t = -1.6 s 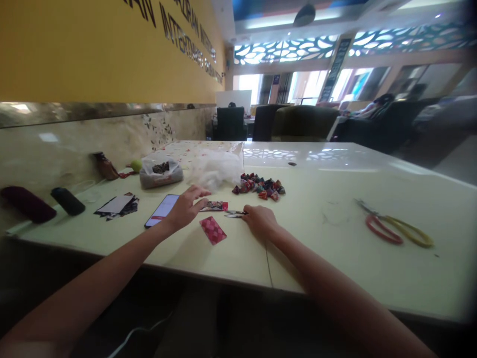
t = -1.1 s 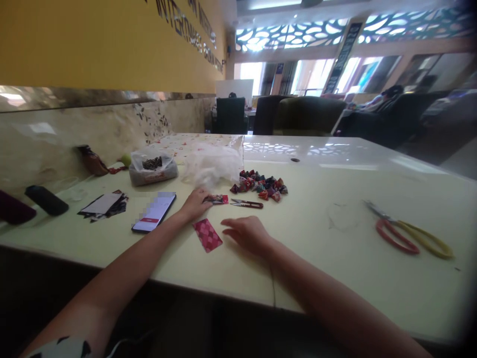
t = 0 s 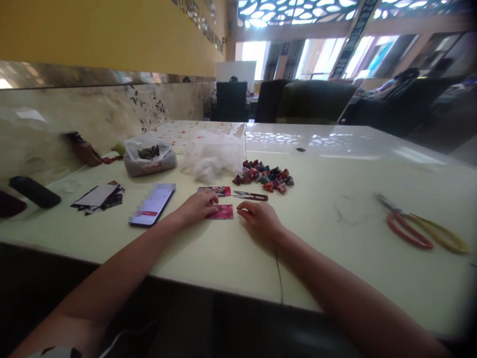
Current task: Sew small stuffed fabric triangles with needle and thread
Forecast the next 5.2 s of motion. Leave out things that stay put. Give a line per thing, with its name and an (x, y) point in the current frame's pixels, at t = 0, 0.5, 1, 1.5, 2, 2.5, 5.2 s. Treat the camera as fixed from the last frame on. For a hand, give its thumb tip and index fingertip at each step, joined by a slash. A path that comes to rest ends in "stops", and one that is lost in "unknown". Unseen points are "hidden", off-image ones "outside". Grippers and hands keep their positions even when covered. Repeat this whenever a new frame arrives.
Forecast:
pink patterned fabric piece: (221, 212) (225, 211) (226, 212) (226, 211) (218, 190) (233, 203) (244, 197)
needle with thread: (238, 209) (238, 209) (237, 210) (237, 210) (239, 203) (243, 206) (255, 198)
left hand: (218, 208)/(217, 206) (222, 214)/(222, 214) (221, 214)/(220, 216) (220, 213)/(220, 216) (215, 189)/(214, 190) (229, 201)/(228, 203) unknown
right hand: (240, 211)/(237, 212) (240, 211)/(237, 213) (240, 211)/(237, 215) (239, 211)/(237, 214) (241, 205)/(239, 208) (239, 205)/(241, 210) (251, 198)/(254, 206)

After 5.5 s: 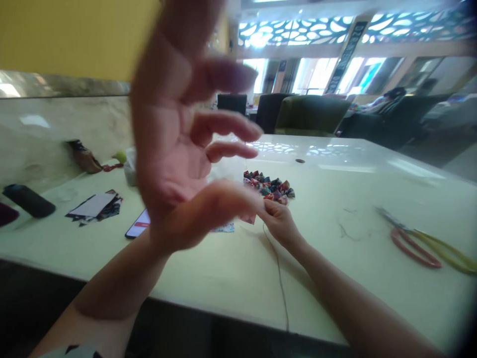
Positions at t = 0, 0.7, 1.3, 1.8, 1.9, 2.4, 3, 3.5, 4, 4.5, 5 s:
pink patterned fabric piece: (250, 219) (244, 205) (243, 202) (248, 203) (249, 203) (249, 205) stops
needle with thread: (264, 221) (256, 209) (253, 209) (259, 207) stops
left hand: (267, 147)/(235, 36) (240, 196)/(248, 194) (243, 204)/(241, 186) (246, 207)/(242, 186) (245, 207)/(241, 186) (250, 209)/(254, 200) (248, 209)/(254, 205) (246, 211)/(254, 206) (246, 202)/(249, 203) (250, 206)/(252, 205) (251, 207)/(251, 208)
right hand: (255, 208)/(259, 216) (254, 207)/(247, 207) (249, 209)/(248, 213) (255, 204)/(259, 212) stops

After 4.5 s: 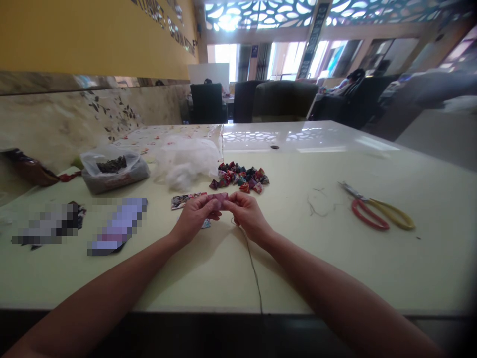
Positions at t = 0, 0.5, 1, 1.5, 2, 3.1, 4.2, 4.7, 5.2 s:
pink patterned fabric piece: (219, 201) (219, 203) (220, 204) (218, 205) (219, 206) (214, 202) (217, 203) (207, 245) (204, 231)
needle with thread: (227, 204) (229, 203) (228, 204) (228, 205) (228, 205) (224, 203) (224, 209) (215, 251) (211, 240)
left hand: (220, 200)/(224, 199) (221, 201)/(224, 201) (220, 202)/(223, 206) (220, 202)/(225, 202) (222, 203)/(225, 206) (217, 201)/(215, 206) (219, 202)/(215, 207) (233, 218)/(239, 226) unknown
right hand: (221, 201)/(228, 206) (224, 198)/(229, 203) (225, 200)/(232, 205) (224, 201)/(231, 205) (223, 200)/(227, 204) (219, 202)/(227, 210) (217, 205)/(219, 211) (208, 250)/(207, 259) (208, 234)/(210, 242)

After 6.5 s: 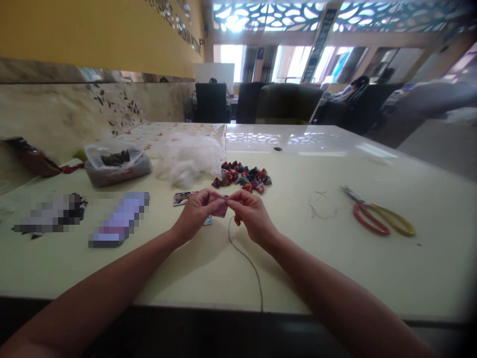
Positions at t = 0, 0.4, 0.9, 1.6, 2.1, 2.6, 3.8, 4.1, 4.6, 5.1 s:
pink patterned fabric piece: (218, 205) (217, 207) (218, 207) (215, 205) (152, 163) (138, 156) (215, 202) (213, 202) (207, 199) (208, 199)
needle with thread: (227, 199) (226, 200) (227, 200) (268, 172) (324, 176) (331, 168) (227, 197) (226, 198) (255, 174) (274, 161)
left hand: (226, 201)/(221, 201) (227, 202)/(221, 204) (229, 202)/(224, 208) (229, 208)/(218, 217) (153, 152)/(149, 153) (145, 149)/(138, 150) (223, 197)/(223, 202) (221, 195)/(219, 201) (219, 193)/(214, 200) (219, 195)/(214, 202)
right hand: (225, 200)/(231, 204) (225, 202)/(229, 206) (226, 202)/(229, 206) (266, 164)/(267, 173) (331, 176)/(325, 172) (338, 168)/(332, 168) (228, 196)/(232, 201) (226, 198)/(229, 202) (258, 172)/(259, 176) (269, 165)/(273, 169)

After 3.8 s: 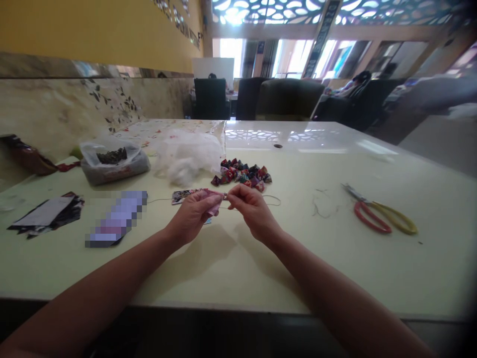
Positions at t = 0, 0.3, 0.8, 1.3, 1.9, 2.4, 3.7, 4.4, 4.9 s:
needle with thread: (226, 196) (225, 196) (255, 172) (274, 159) (223, 198) stops
left hand: (222, 195)/(221, 200) (220, 194)/(217, 200) (218, 192)/(212, 199) (218, 193)/(213, 200) (218, 195)/(216, 199) (220, 195)/(215, 203) (220, 195)/(215, 202) (220, 196)/(212, 205) (221, 196)/(208, 207)
right hand: (227, 195)/(231, 200) (225, 196)/(228, 201) (258, 170)/(259, 174) (269, 162)/(274, 166) (225, 199)/(230, 205) stops

